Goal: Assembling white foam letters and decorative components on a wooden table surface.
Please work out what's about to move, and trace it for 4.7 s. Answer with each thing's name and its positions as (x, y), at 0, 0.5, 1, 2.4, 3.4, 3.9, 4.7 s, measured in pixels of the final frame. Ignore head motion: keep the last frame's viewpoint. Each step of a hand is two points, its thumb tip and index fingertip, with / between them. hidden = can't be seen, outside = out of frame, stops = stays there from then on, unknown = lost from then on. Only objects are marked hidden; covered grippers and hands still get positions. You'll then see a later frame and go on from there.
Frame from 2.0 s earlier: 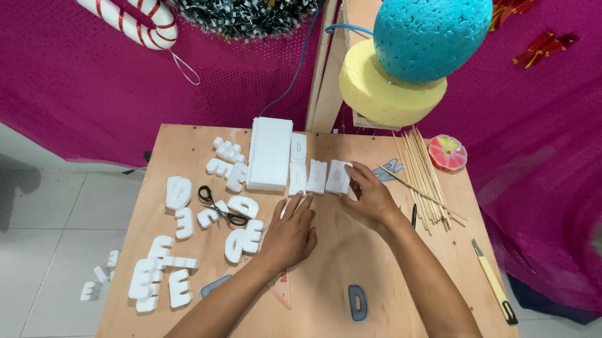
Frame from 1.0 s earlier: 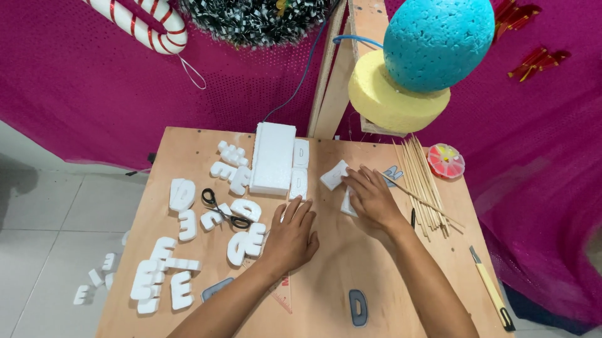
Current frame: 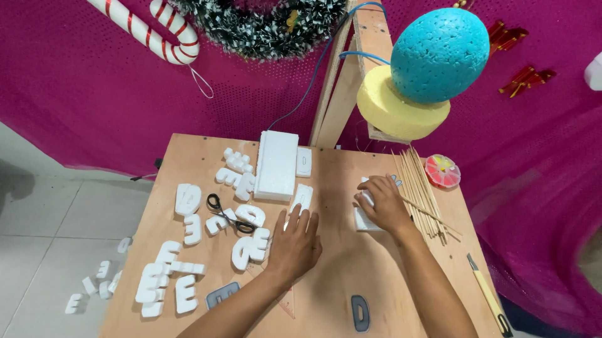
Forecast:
white foam block with traced D: (302, 198) (300, 202) (301, 215) (304, 217) (328, 238) (331, 238) (340, 190)
wide white foam block with traced D: (365, 220) (373, 234) (393, 254) (388, 241) stops
white foam block with traced D: (367, 193) (373, 201) (383, 206) (388, 206) stops
white foam block with traced D: (304, 161) (304, 161) (304, 161) (356, 183) (401, 200) stops
left hand: (317, 239)/(315, 216) (313, 240)/(305, 215) (305, 242)/(306, 235) (298, 244)/(308, 232) (324, 253)/(325, 252) (319, 260)/(316, 236) (310, 216)/(314, 195)
right hand: (358, 197)/(359, 191) (365, 221)/(360, 205) (372, 209)/(368, 198) (352, 189)/(345, 178) (344, 261)/(338, 233) (332, 260)/(337, 225) (346, 211)/(342, 181)

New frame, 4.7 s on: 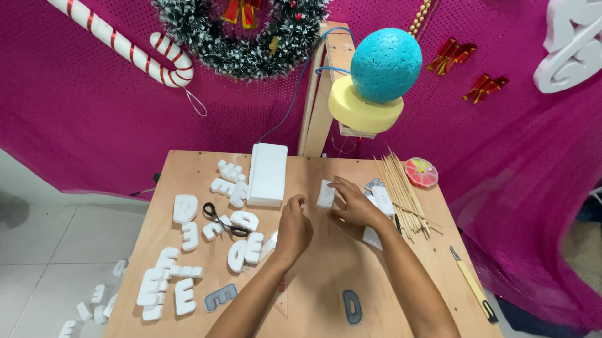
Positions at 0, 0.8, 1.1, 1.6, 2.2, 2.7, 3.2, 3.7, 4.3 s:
left hand: (299, 219)/(302, 199) (302, 219)/(306, 201) (302, 219)/(306, 200) (301, 218)/(308, 200) (301, 219)/(308, 203) (305, 219)/(309, 214) (306, 219)/(309, 219) stops

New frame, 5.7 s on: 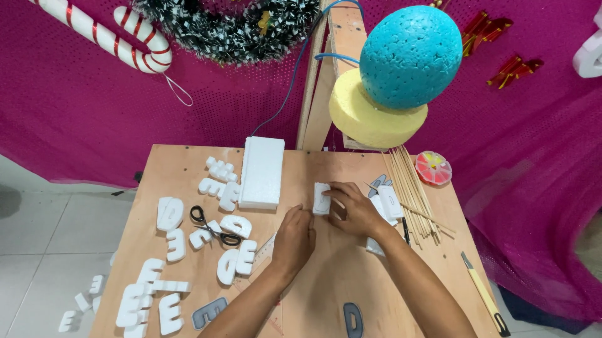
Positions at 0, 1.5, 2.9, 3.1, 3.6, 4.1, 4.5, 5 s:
left hand: (307, 227)/(309, 228) (308, 227)/(311, 230) (309, 227)/(310, 231) (310, 228)/(310, 231) (310, 226)/(310, 227) (312, 224)/(312, 222) stops
right hand: (328, 218)/(323, 195) (331, 207)/(326, 192) stops

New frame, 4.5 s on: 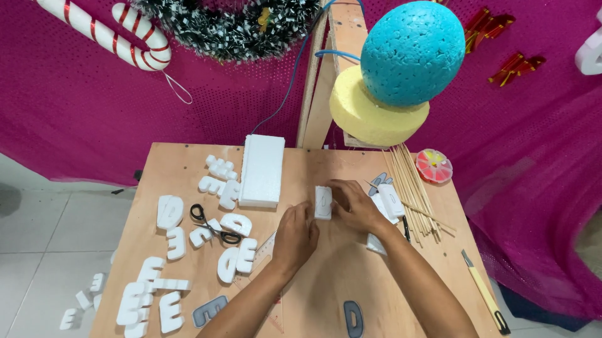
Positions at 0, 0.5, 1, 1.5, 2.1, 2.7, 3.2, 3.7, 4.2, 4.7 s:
left hand: (310, 223)/(309, 213) (312, 224)/(312, 216) (313, 223)/(311, 219) stops

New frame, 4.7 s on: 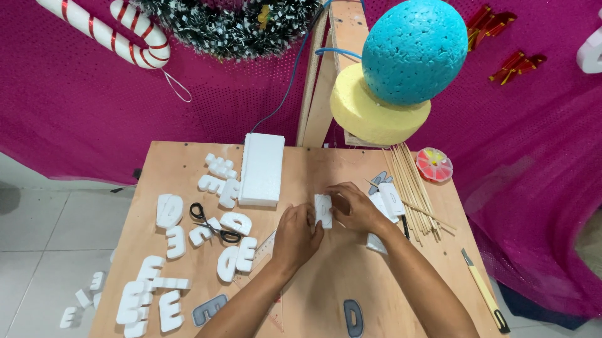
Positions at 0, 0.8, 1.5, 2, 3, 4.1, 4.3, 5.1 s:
left hand: (317, 223)/(312, 222) (316, 223)/(312, 215) (314, 222)/(311, 218) (313, 223)/(311, 215) (310, 222)/(308, 204) (312, 227)/(304, 194) stops
right hand: (333, 211)/(325, 190) (334, 210)/(325, 191) (335, 211)/(325, 191) (334, 210)/(324, 191) (346, 209)/(348, 188) (322, 240)/(339, 196) (323, 239)/(339, 199) (326, 240)/(337, 201)

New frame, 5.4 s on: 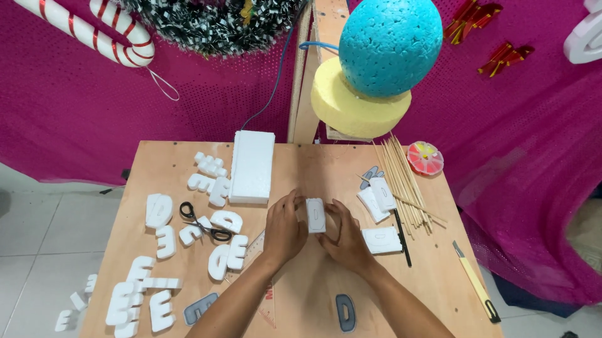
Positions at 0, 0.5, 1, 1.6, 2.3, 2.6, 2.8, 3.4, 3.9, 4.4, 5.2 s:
left hand: (301, 223)/(295, 192) (301, 223)/(297, 192) (302, 223)/(296, 192) (301, 222)/(296, 192) (300, 223)/(294, 193) (299, 222)/(293, 193) (300, 223)/(294, 193) (298, 221)/(293, 193) (310, 240)/(302, 189) stops

